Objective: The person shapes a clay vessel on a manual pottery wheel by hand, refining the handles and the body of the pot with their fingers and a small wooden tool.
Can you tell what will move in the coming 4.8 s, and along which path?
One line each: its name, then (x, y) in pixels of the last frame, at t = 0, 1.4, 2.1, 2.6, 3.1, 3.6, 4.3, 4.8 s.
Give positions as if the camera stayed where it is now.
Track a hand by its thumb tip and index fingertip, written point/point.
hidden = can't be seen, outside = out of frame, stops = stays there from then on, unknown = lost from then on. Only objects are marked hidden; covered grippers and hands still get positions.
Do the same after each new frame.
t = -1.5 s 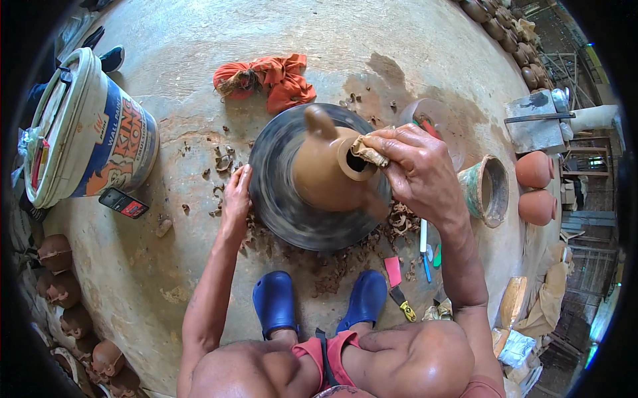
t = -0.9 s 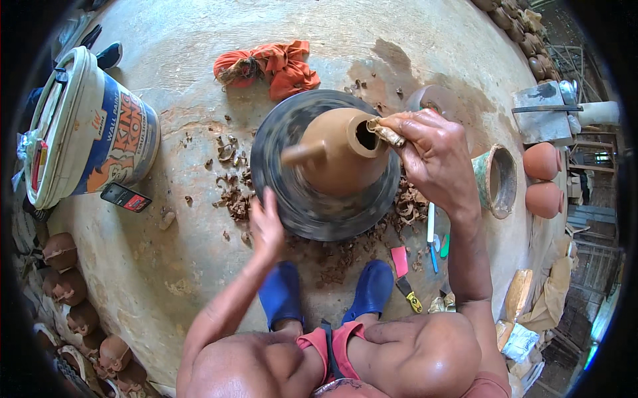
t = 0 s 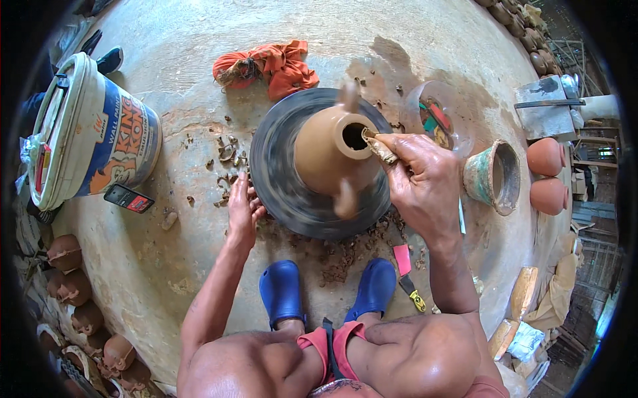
two-handled clay vessel: (336, 151) (334, 148) (339, 149) (335, 154) (334, 146) (341, 153) (339, 151) (346, 144)
small clay-stained smoothing cloth: (380, 147) (378, 136) (396, 133) (390, 138) (390, 138) (378, 133) (367, 114) (387, 109)
left hand: (247, 183)/(257, 187) (250, 187)/(266, 194) (302, 225)/(309, 232) (318, 241)/(321, 251) (310, 237)/(317, 247) (242, 171)/(241, 170) (249, 172)/(243, 170) (294, 211)/(289, 217)
right hand: (387, 159)/(376, 139) (387, 148)/(382, 128) (397, 140)/(400, 137) (391, 147)/(393, 145) (390, 147)/(394, 143) (404, 142)/(387, 117) (390, 155)/(373, 128) (397, 154)/(387, 128)

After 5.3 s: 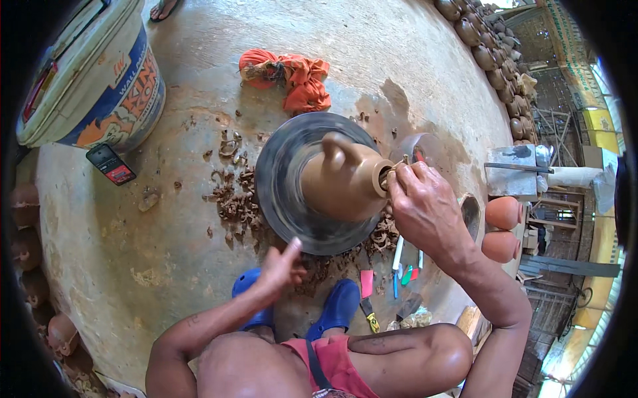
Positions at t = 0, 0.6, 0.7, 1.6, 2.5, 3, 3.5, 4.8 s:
two-handled clay vessel: (346, 180) (346, 181) (338, 179) (344, 181) (341, 182) (336, 177) (336, 177) (328, 169)
small clay-stained smoothing cloth: (395, 170) (392, 175) (383, 175) (411, 176) (401, 182) (396, 174) (398, 173) (388, 168)
left hand: (295, 239)/(287, 246) (277, 209)/(273, 215) (262, 200)/(253, 204) (261, 189)/(254, 184) (259, 186)/(248, 186) (255, 193)/(256, 195) (257, 194)/(261, 202) (257, 190)/(249, 187)
right hand: (398, 197)/(399, 185) (400, 191)/(400, 180) (395, 196)/(395, 185) (423, 183)/(414, 160) (409, 186)/(407, 180) (403, 182)/(403, 176) (410, 185)/(416, 168) (407, 186)/(416, 163)

